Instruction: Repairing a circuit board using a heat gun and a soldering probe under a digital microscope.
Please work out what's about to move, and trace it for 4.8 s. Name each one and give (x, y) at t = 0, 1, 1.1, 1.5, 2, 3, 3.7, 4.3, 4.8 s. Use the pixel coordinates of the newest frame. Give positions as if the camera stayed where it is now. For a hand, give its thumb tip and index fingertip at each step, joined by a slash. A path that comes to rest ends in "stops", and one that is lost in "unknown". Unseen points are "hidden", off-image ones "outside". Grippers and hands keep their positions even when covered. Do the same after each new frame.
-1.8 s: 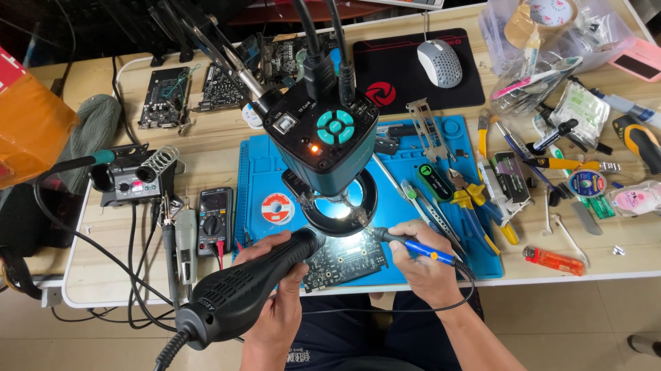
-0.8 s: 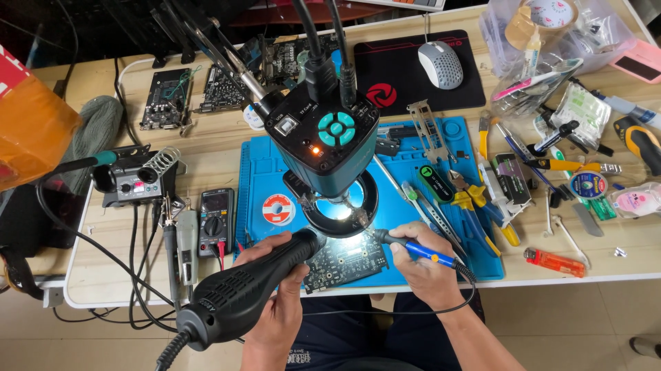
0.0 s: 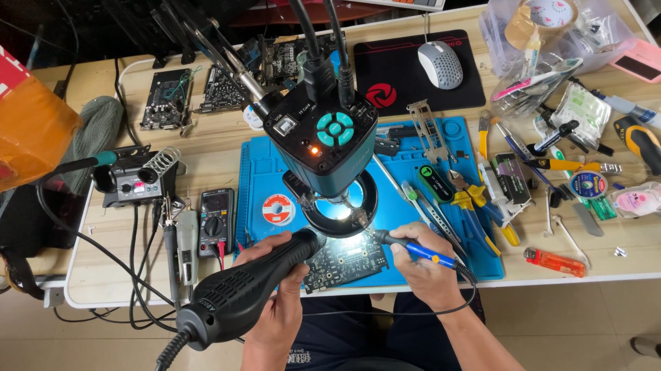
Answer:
black heat gun: (250, 285) (239, 292) (235, 296) (238, 316) (242, 346) (246, 334) (261, 304) (272, 286) (271, 285)
blue soldering iron: (418, 249) (482, 328) (533, 334) outside outside (483, 303) (418, 250) stops
left hand: (298, 269)/(272, 248) (289, 315)/(262, 293) (286, 370)/(260, 347) unknown
right hand: (395, 244)/(392, 235) (468, 323)/(457, 298) (502, 335)/(497, 334) (297, 283)/(274, 255) (459, 311)/(459, 299) (461, 298)/(467, 279) (399, 245)/(399, 237) (394, 249)/(393, 239) (392, 248)/(392, 238)

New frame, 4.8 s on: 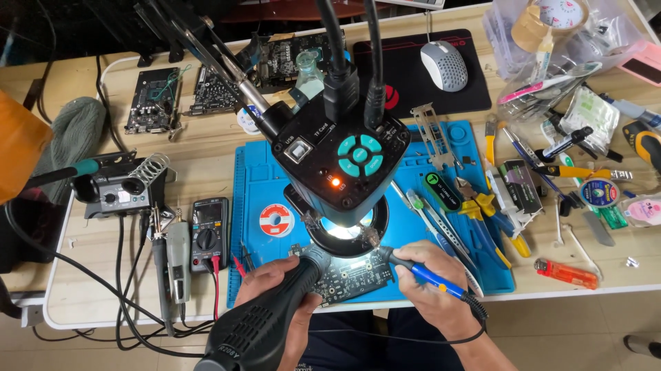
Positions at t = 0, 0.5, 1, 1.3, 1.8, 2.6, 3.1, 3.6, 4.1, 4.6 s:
black heat gun: (270, 313) (268, 314) (268, 316) (269, 316) (266, 316) (262, 318) (262, 333) (268, 336) (268, 341) (273, 337)
blue soldering iron: (421, 271) (420, 271) (422, 272) (424, 272) (426, 274) (519, 343) (555, 370) (583, 361) (468, 325) (429, 270)
left hand: (316, 296)/(280, 271) (317, 295)/(281, 270) (318, 297)/(281, 272) (319, 297)/(281, 272) (314, 298)/(279, 274) (312, 301)/(280, 277) (311, 314)/(280, 289) (320, 318)/(285, 296) (311, 321)/(285, 295) (331, 311)/(293, 283)
right hand: (398, 266)/(397, 255) (397, 266)/(395, 255) (399, 268)/(397, 256) (400, 268)/(399, 256) (405, 269)/(405, 258) (560, 361)/(546, 338) (528, 355)/(537, 344) (566, 359)/(553, 349) (451, 333)/(453, 293) (409, 263)/(406, 250)

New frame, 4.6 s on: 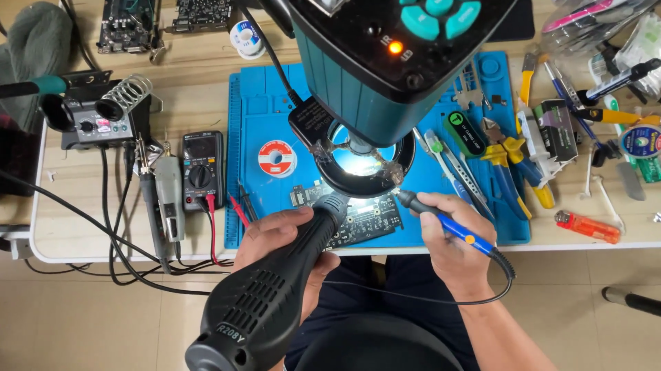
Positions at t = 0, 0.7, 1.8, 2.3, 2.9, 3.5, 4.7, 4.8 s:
black heat gun: (274, 283) (267, 269) stops
left hand: (337, 259)/(296, 228) (321, 252)/(283, 224) stops
right hand: (424, 212)/(420, 199) (414, 214)/(410, 200) stops

